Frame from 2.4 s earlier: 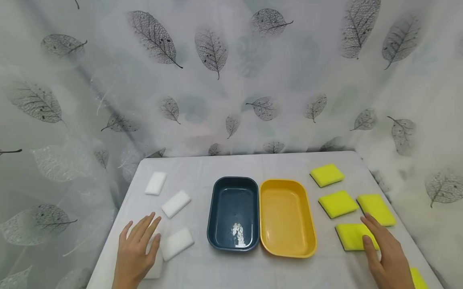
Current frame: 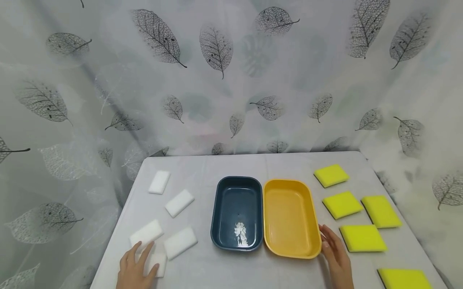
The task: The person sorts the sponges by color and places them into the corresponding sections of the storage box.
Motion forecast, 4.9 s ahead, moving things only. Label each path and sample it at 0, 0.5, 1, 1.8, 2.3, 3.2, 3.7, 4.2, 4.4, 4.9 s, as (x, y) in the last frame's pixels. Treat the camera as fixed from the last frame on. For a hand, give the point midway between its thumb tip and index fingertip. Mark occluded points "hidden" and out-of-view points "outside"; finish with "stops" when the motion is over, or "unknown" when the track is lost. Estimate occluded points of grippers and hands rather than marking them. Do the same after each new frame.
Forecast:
white sponge: (154, 265) (154, 265) (153, 265) (156, 257) (191, 241) (274, 232) (288, 231) (287, 237) (286, 240) (286, 242)
left hand: (156, 256) (157, 258) (154, 262) (152, 252) (190, 235) (272, 224) (287, 225) (286, 229) stops

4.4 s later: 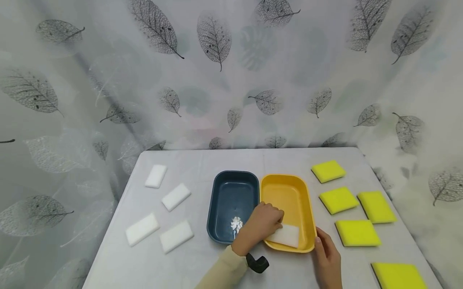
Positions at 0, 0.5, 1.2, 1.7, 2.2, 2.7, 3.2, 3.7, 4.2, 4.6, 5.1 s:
white sponge: (176, 197) (176, 197) (176, 197) (176, 197) (176, 197) (176, 197) (176, 197) (176, 196) (176, 196) (180, 196) (187, 196)
left hand: (282, 226) (283, 224) (247, 212) (219, 207) (202, 201) (188, 198) (183, 201) (178, 199) (177, 199) (179, 200) (184, 199)

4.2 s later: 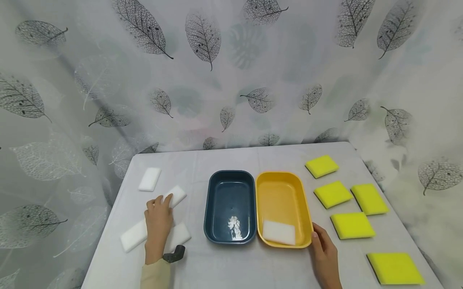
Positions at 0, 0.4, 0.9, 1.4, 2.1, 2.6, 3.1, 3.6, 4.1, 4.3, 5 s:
white sponge: (171, 199) (175, 198) (182, 199) (186, 197) (199, 192) (212, 191) (226, 191) (240, 193) (262, 196) (271, 200) (281, 207)
left hand: (172, 202) (174, 202) (179, 202) (182, 200) (195, 196) (206, 194) (220, 193) (234, 196) (255, 199) (264, 201) (276, 206)

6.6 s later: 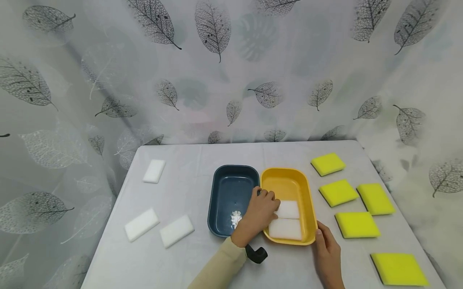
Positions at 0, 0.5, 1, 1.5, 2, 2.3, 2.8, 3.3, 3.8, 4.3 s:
white sponge: (176, 230) (176, 230) (176, 230) (176, 230) (176, 230) (176, 230) (177, 230) (177, 229) (178, 227) (179, 216)
left hand: (278, 214) (281, 211) (268, 208) (236, 204) (216, 209) (206, 212) (195, 223) (184, 230) (180, 225) (182, 213)

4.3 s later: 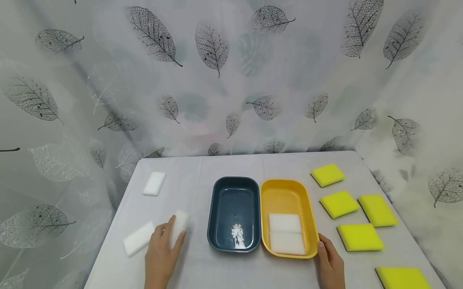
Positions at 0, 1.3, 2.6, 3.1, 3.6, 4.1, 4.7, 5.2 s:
white sponge: (178, 229) (219, 208) (270, 203) (286, 203) (286, 201) (284, 202) (286, 205) (286, 207)
left hand: (181, 225) (225, 213) (275, 205) (290, 209) (292, 207) (290, 209) (293, 213) (292, 214)

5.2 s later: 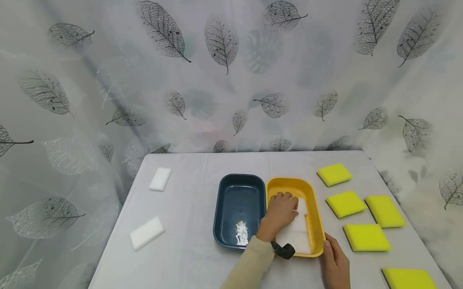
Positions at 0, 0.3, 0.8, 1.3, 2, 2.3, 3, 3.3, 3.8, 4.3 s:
left hand: (298, 212) (301, 209) (296, 212) (262, 213) (210, 214) (194, 215) (167, 223) (163, 225) stops

